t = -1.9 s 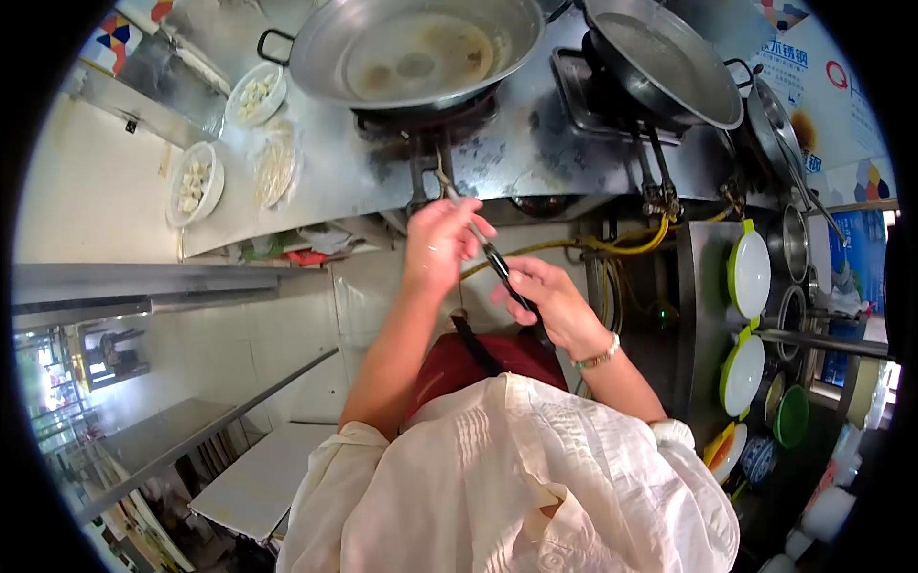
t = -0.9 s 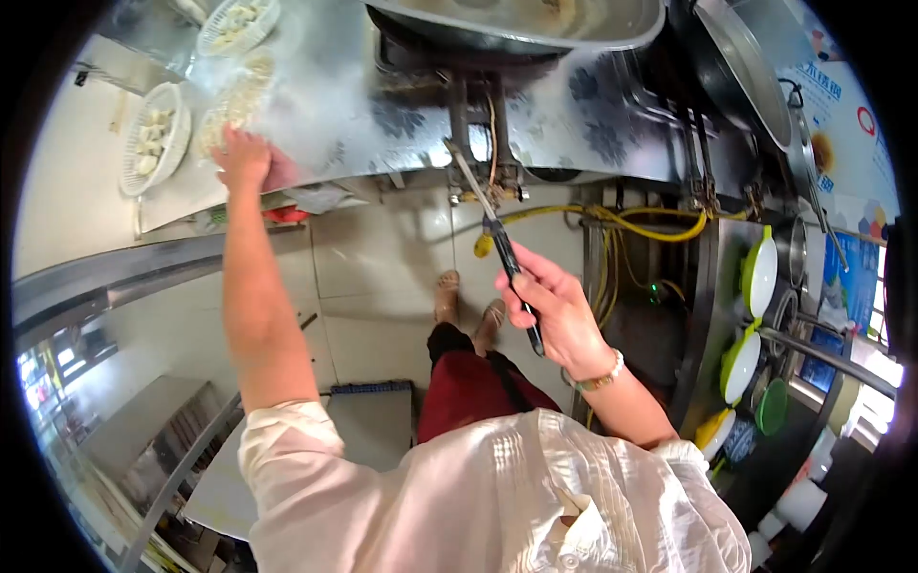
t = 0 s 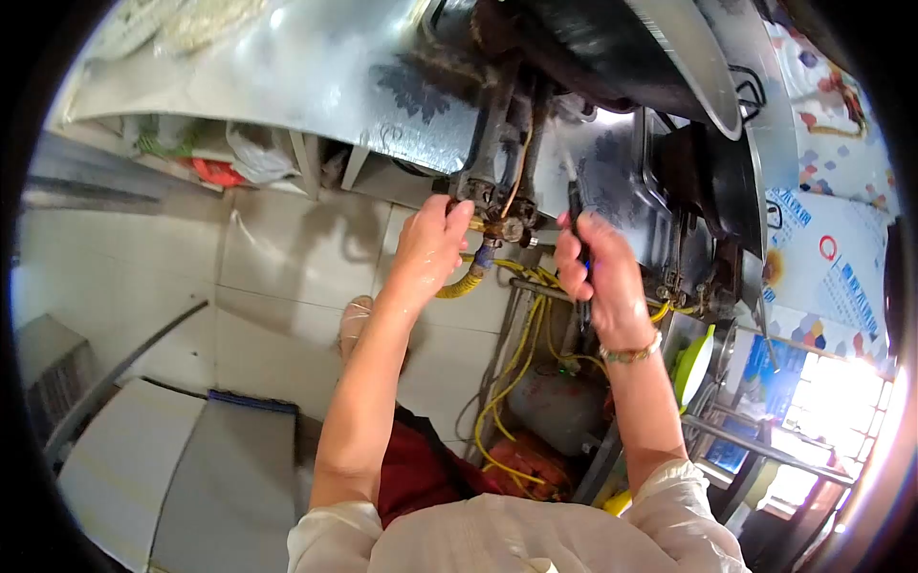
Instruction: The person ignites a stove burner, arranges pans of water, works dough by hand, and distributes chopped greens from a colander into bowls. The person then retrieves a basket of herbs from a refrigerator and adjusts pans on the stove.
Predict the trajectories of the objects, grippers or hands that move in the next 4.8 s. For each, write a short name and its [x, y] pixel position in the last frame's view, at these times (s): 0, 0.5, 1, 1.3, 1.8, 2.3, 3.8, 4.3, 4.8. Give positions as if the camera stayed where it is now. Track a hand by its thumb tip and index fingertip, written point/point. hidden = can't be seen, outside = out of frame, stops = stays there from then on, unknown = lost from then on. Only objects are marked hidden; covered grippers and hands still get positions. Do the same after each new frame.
long black gas lighter: [577, 222] [558, 143] [559, 127] [552, 131] [558, 349] [681, 465] hidden hidden hidden
left hand: [468, 203]/[462, 214] [462, 199]/[450, 226] [462, 211]/[455, 227] [459, 220]/[453, 234] [510, 296]/[506, 303] [705, 452]/[691, 456] [766, 307]/[759, 308] unknown
right hand: [586, 217]/[568, 225] [564, 139]/[549, 145] [561, 118]/[547, 124] [558, 135]/[548, 149] [560, 372]/[548, 377] [665, 483]/[666, 474] [769, 345]/[765, 334] [753, 312]/[750, 305] [789, 256]/[781, 243]

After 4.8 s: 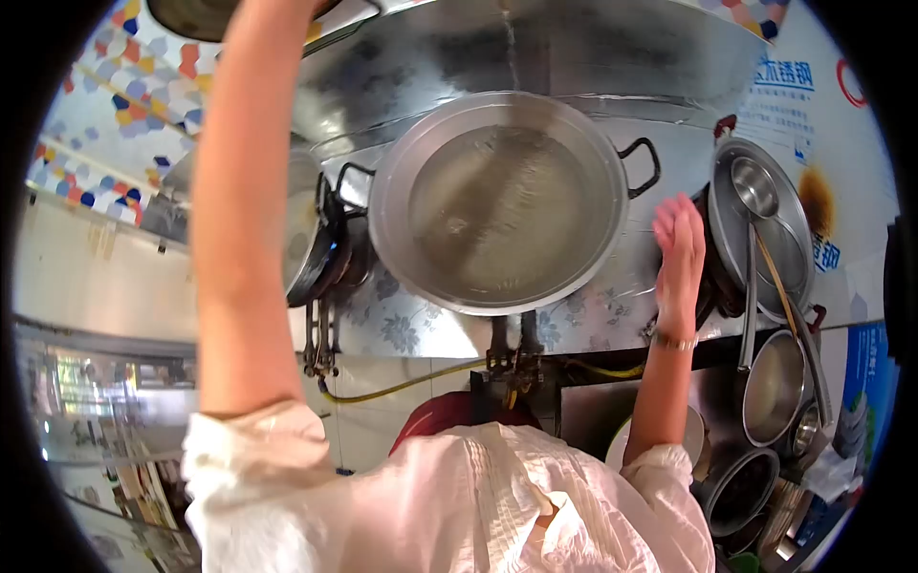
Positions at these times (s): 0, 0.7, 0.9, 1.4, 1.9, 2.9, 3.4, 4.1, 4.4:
aluminum wok with black handles: [498, 202] [494, 202] [495, 204] [431, 266] [262, 424] [207, 400] [200, 376] [183, 367] [175, 361]
left hand: outside [360, 196]/[352, 189] [355, 201]/[346, 198] [231, 294]/[231, 284] [131, 421]/[139, 416] [119, 393]/[124, 392] [113, 361]/[119, 362] [99, 337]/[104, 346] [88, 316]/[96, 323]
right hand: [690, 213]/[680, 196] [658, 140]/[649, 157] [655, 138]/[648, 152] [679, 77]/[676, 95] [358, 220]/[362, 264] [227, 321]/[229, 338] [230, 295]/[230, 307] [238, 282]/[238, 291] [251, 285]/[251, 291]

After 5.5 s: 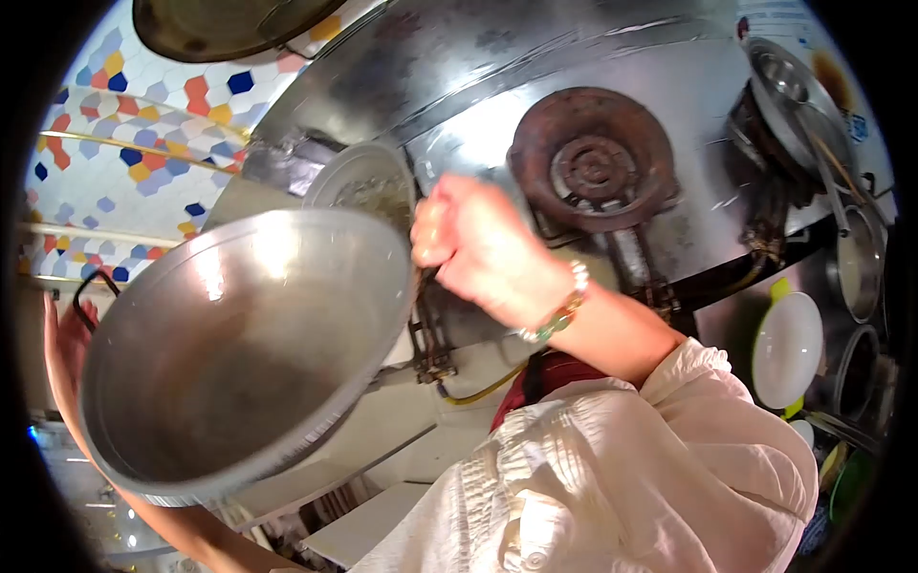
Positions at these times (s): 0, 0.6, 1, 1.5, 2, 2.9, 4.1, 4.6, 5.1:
aluminum wok with black handles: [247, 355] [595, 128] [594, 130] [594, 129] [589, 131] [589, 131] [588, 142] [600, 123] [561, 148]
left hand: [53, 317]/[80, 295] [461, 173]/[447, 172] [481, 171]/[463, 170] [479, 174]/[462, 163] [451, 334]/[457, 319] [419, 363]/[428, 374] unknown
right hand: [431, 185]/[457, 206] [713, 28]/[713, 39] [706, 32]/[706, 44] [708, 33]/[703, 43] [739, 36]/[726, 35] [715, 154]/[730, 140] [708, 42]/[696, 50] [721, 54]/[708, 56] [196, 488]/[153, 461]

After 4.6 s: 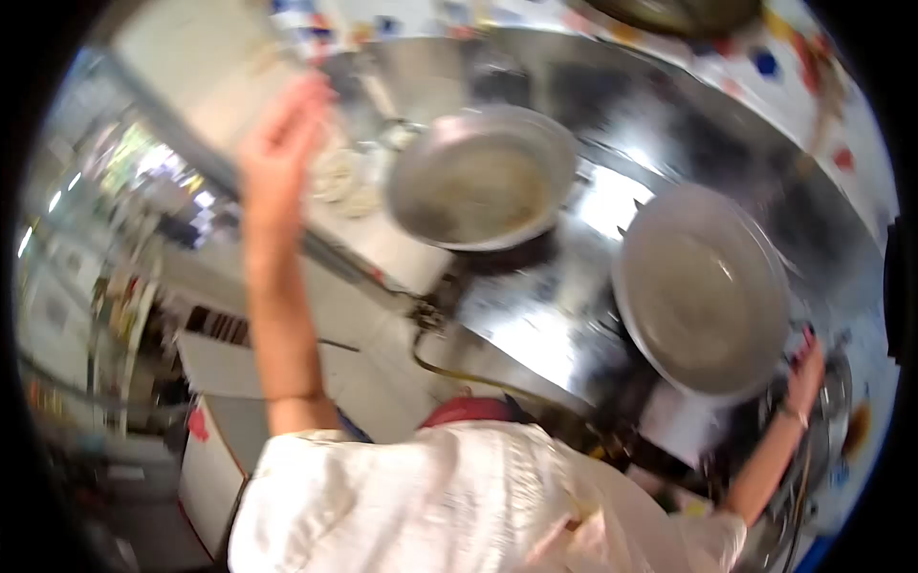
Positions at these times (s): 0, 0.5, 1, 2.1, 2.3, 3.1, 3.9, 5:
left hand: [332, 114]/[327, 89] [224, 263]/[228, 253] [152, 345]/[151, 340] [239, 302]/[262, 278] [269, 318]/[293, 291] [405, 311]/[410, 314] [413, 310]/[415, 322] [413, 308]/[413, 327]
right hand: [815, 340]/[807, 332] [225, 235]/[208, 160] [136, 275]/[110, 239] [228, 344]/[219, 304] [259, 347]/[263, 311] [444, 328]/[440, 339] [451, 324]/[449, 347] [447, 331]/[445, 337]

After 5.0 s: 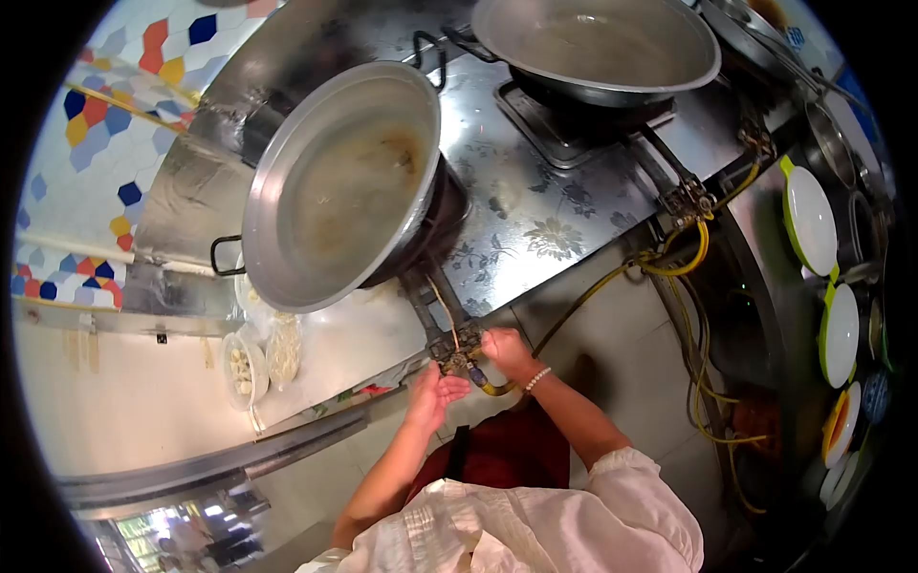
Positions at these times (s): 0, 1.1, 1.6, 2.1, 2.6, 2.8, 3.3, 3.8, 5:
beige cloth: hidden [849, 236] [847, 227] [812, 301] [686, 375] [593, 405] [532, 375] [540, 383] [553, 382]
left hand: [434, 364]/[455, 376] [795, 270]/[783, 277] [792, 214]/[784, 209] [802, 223]/[791, 225] [643, 362]/[644, 353] [577, 414]/[583, 398] [583, 456]/[584, 457] [570, 432]/[564, 434] [542, 461]/[542, 467]
right hand: [484, 336]/[489, 343] [807, 305]/[809, 296] [820, 236]/[835, 228] [791, 319]/[793, 316] [703, 371]/[694, 360] [633, 370]/[629, 360] [560, 329]/[536, 332] [551, 353]/[535, 358] [563, 329]/[542, 336]

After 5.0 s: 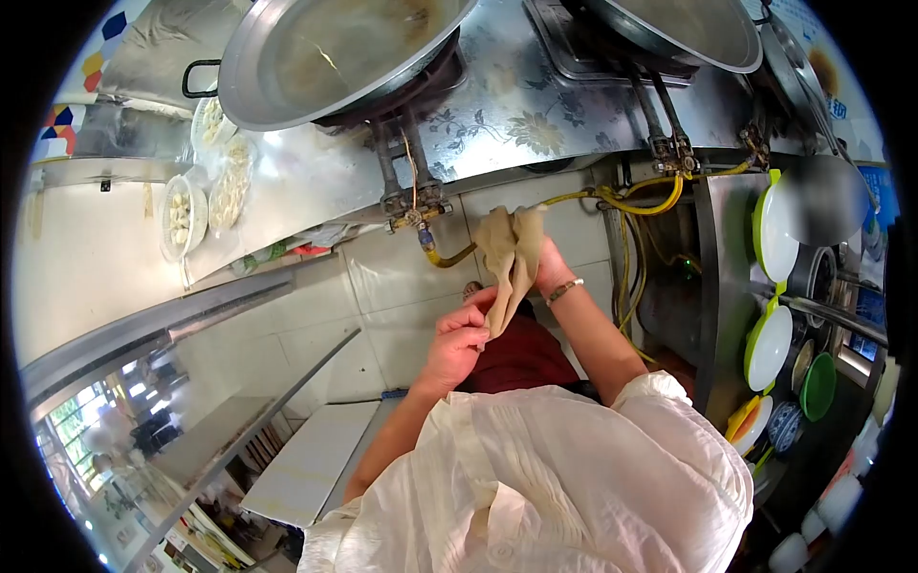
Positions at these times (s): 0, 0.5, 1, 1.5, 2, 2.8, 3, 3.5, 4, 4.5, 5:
beige cloth: [511, 258] [555, 242] [454, 215] [448, 219] [460, 223] [549, 275] [563, 310] [770, 424] [786, 437] [743, 403] [750, 460]
left hand: [485, 335]/[484, 341] [494, 337]/[501, 333] [384, 234]/[398, 242] [383, 218]/[400, 232] [382, 217]/[397, 228] [400, 262]/[405, 266] [537, 321]/[540, 301] [746, 408]/[763, 391] [770, 415]/[779, 393] [736, 384]/[726, 380] [737, 441]/[740, 415]
right hand: [524, 217]/[502, 217] [615, 206]/[584, 188] [441, 218]/[440, 189] [438, 235]/[439, 202] [447, 238]/[447, 206] [530, 288]/[527, 267] [553, 307]/[558, 293] [756, 397]/[766, 369] [780, 420]/[795, 402] [715, 385]/[730, 362] [729, 450]/[750, 434]

